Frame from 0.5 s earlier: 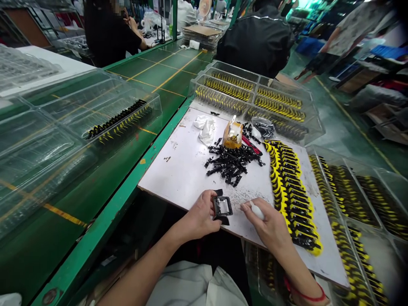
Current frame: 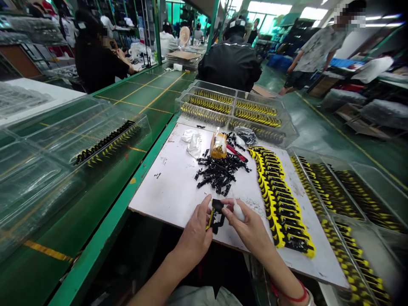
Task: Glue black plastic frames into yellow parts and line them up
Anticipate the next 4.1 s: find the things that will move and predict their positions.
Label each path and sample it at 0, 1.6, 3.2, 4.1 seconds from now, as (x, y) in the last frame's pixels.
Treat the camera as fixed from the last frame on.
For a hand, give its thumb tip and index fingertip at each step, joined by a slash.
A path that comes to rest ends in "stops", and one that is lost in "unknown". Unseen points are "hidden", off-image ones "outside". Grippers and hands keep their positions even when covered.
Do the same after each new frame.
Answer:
yellow part with black frame: (215, 216) (223, 222) (230, 226) (307, 256)
small white glue bottle: (238, 211) (238, 226) hidden hidden
left hand: (206, 229)/(212, 197) (211, 220)/(210, 211) (220, 224)/(211, 207) (298, 256)/(279, 227)
right hand: (224, 208)/(222, 202) (236, 234)/(231, 223) (235, 172)/(233, 158) (308, 268)/(316, 228)

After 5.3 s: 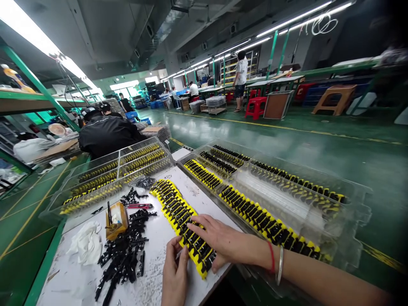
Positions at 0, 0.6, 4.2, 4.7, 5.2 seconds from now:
stack of framed yellow parts: (200, 250) (201, 252) (252, 180) stops
right hand: (213, 277)/(188, 227) (213, 273)/(189, 231) (248, 182)/(239, 169) (192, 231)/(171, 202) (196, 234)/(174, 204)

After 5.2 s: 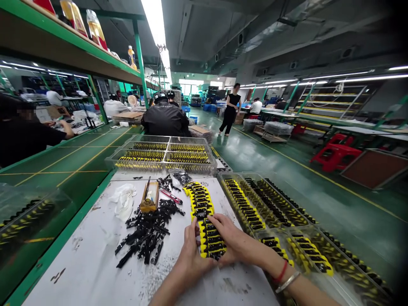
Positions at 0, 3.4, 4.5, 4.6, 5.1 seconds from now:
stack of framed yellow parts: (212, 238) (344, 292) (340, 293) (340, 294) (337, 290)
right hand: (220, 267)/(207, 218) outside/(321, 265) outside/(333, 270) outside/(338, 271) outside/(336, 273)

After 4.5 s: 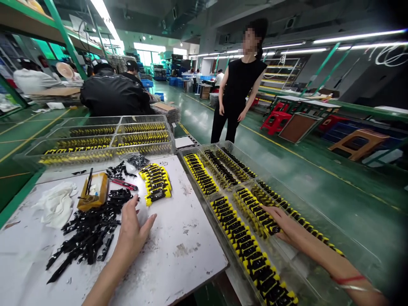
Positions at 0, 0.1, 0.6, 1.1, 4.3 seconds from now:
stack of framed yellow parts: (158, 190) (158, 190) (159, 186) (161, 185) (291, 244)
left hand: (153, 213)/(139, 193) (154, 211)/(138, 191) (159, 196)/(147, 177) (161, 198)/(155, 170) (295, 268)/(284, 232)
right hand: (276, 232)/(262, 208) (277, 233)/(265, 207) (274, 228)/(265, 208) (272, 229)/(268, 213) (319, 250)/(313, 256)

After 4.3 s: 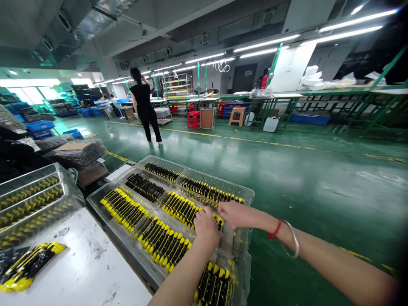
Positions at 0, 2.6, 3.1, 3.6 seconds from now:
stack of framed yellow parts: (31, 264) (31, 271) (21, 287) (128, 205)
right hand: (221, 214)/(221, 222) (43, 275)/(26, 259) (41, 287)/(12, 279) (138, 216)/(123, 198)

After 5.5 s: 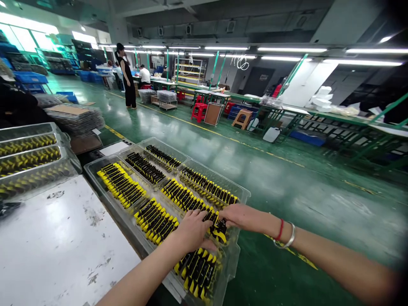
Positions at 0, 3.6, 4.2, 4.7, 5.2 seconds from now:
bunch of yellow plastic parts: hidden (219, 190) (155, 227) outside hidden
right hand: (226, 223)/(223, 223) (220, 174)/(221, 172) unknown

